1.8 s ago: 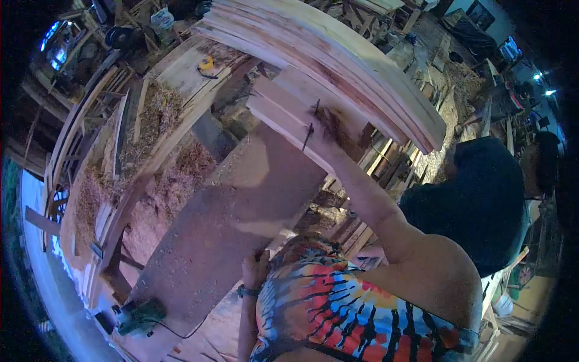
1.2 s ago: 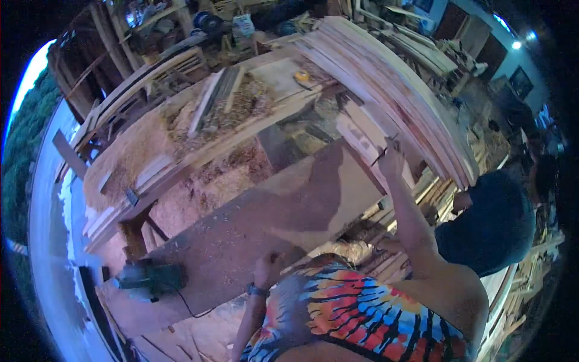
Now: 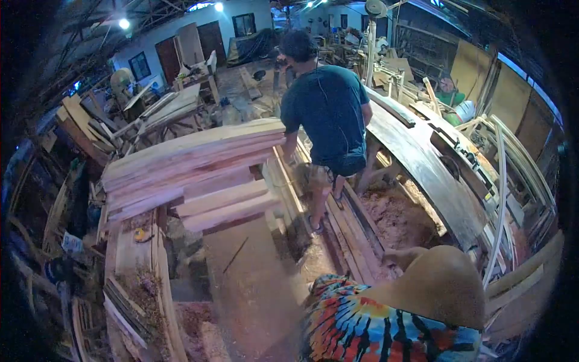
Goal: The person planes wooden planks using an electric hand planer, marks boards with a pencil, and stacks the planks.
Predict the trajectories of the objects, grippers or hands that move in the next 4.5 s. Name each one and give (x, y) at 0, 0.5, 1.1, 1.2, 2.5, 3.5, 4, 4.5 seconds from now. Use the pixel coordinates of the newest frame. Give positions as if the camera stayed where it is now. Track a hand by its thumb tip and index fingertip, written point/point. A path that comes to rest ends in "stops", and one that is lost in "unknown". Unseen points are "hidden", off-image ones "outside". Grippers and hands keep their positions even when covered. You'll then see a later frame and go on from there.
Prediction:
short pale wooden plank: (125, 322) (131, 329) outside outside outside hidden hidden hidden
left hand: (168, 324)/(162, 325) (165, 345)/(158, 347) outside outside outside unknown
right hand: (392, 266)/(395, 264) (348, 266)/(351, 265) (329, 251)/(326, 248) (324, 242)/(323, 240) (302, 294)/(298, 291) outside stops

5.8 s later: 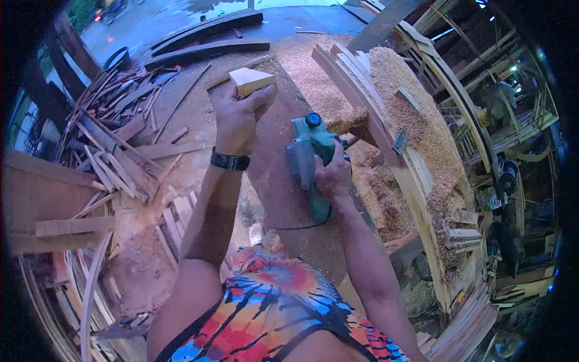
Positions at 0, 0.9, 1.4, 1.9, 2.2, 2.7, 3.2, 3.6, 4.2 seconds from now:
short pale wooden plank: (251, 81) (239, 85) (240, 85) (231, 93) (247, 127) (229, 82) (239, 102) (248, 121) (243, 120)
left hand: (265, 86)/(263, 79) (242, 97)/(245, 90) (245, 95)/(249, 89) (192, 90)/(233, 80) (242, 113)/(248, 117) (243, 95)/(238, 85) (242, 100)/(238, 98) (258, 134)/(234, 117) (244, 120)/(254, 110)

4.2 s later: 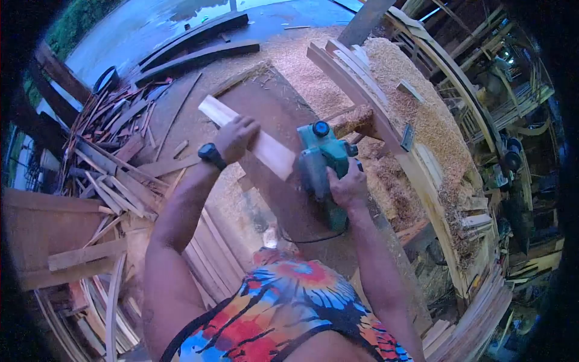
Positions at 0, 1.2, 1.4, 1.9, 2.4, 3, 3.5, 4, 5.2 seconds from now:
green electric hand planer: (326, 170) (326, 170) (325, 170) (326, 170) (327, 171) (328, 170) (325, 171) (324, 171) (307, 231)
short pale wooden plank: (248, 138) (248, 137) (242, 123) (226, 108) (222, 107) (214, 112) (236, 102) (241, 118) (249, 138)
left hand: (248, 137)/(258, 126) (277, 188)/(267, 176) (254, 163)/(259, 158) (207, 138)/(224, 133) (201, 136)/(219, 126) (197, 138)/(212, 131) (206, 135)/(225, 128) (232, 158)/(244, 148) (254, 253)/(246, 251)
right hand: (331, 168)/(345, 159) (329, 168)/(344, 160) (329, 168)/(345, 159) (328, 168)/(343, 159) (329, 168)/(343, 160) (330, 169)/(344, 161) (327, 167)/(341, 158) (328, 169)/(341, 158) (310, 246)/(316, 231)

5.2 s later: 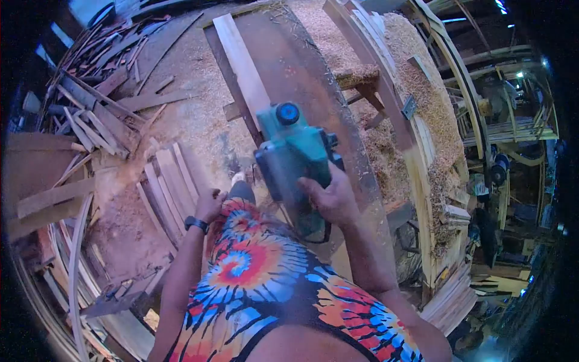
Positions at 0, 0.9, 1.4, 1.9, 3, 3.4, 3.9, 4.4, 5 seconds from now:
green electric hand planer: (299, 165) (259, 98) (228, 18) (226, 25) (266, 109) (246, 61) (325, 113) (338, 126) (344, 129)
short pale wooden plank: (244, 74) (244, 74) (244, 74) (244, 74) (244, 74) (244, 74) (244, 74) (239, 77) (244, 59)
left hand: (226, 193)/(218, 191) (218, 146)/(210, 145) (209, 135)/(204, 136) (196, 120)/(192, 116) (206, 68)/(229, 46) (197, 50)/(195, 35) (262, 144)/(244, 113) (262, 136)/(243, 118) (265, 83)/(276, 90)
right hand: (300, 181)/(307, 168) (252, 127)/(269, 124) (216, 23)/(230, 23) (215, 26)/(226, 27) (260, 132)/(276, 129) (233, 66)/(246, 61) (328, 121)/(334, 118) (337, 134)/(342, 128) (336, 134)/(341, 128)

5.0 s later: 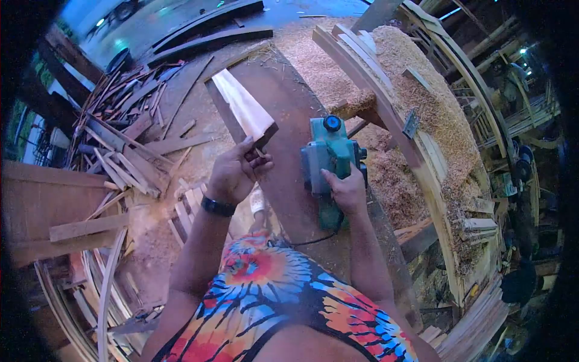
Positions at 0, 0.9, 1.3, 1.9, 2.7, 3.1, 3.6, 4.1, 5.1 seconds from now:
green electric hand planer: (333, 166) (332, 167) (332, 167) (328, 168) (328, 168) (311, 190) (269, 184) (250, 138) (216, 86)
short pale wooden plank: (244, 107) (222, 84) (220, 83) (235, 74) (250, 118) stops
left hand: (247, 138)/(257, 142) (199, 105)/(216, 101) (196, 106)/(212, 101) (204, 100)/(214, 97) (268, 174)/(255, 158) (264, 178)/(248, 158) (242, 208)/(240, 209) (232, 182)/(231, 185) (214, 188)/(213, 189)
right hand: (325, 172)/(332, 164) (325, 170)/(329, 163) (324, 170)/(330, 161) (325, 170)/(330, 161) (326, 168)/(330, 165) (307, 207)/(318, 194) (263, 210)/(280, 202) (243, 160)/(260, 156) (200, 81)/(213, 81)

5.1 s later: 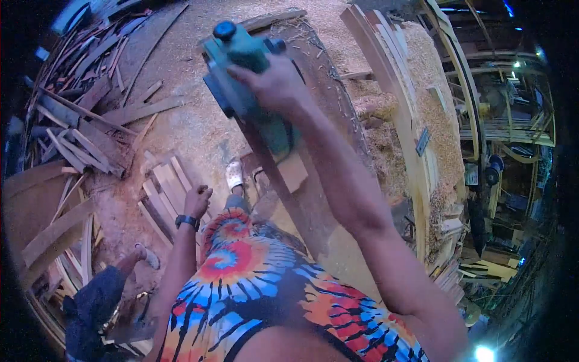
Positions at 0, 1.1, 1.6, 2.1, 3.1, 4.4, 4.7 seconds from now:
green electric hand planer: (250, 81) (306, 199) (299, 173) (287, 144) (241, 50) (368, 213) (369, 215)
short pale wooden plank: (289, 168) (289, 168) (289, 168) (289, 168) (289, 168) (380, 153) (313, 165)
left hand: (210, 189)/(206, 187) (229, 206)/(224, 203) (230, 196)/(225, 194) (226, 189)/(223, 188) (215, 177)/(212, 174) (307, 128)/(328, 99) (277, 147)/(304, 134)
right hand: (228, 73)/(240, 68) (307, 232)/(315, 216) (294, 203)/(305, 189) (276, 164)/(289, 156) (209, 41)/(229, 38) (366, 226)/(368, 216) (366, 226)/(369, 217)

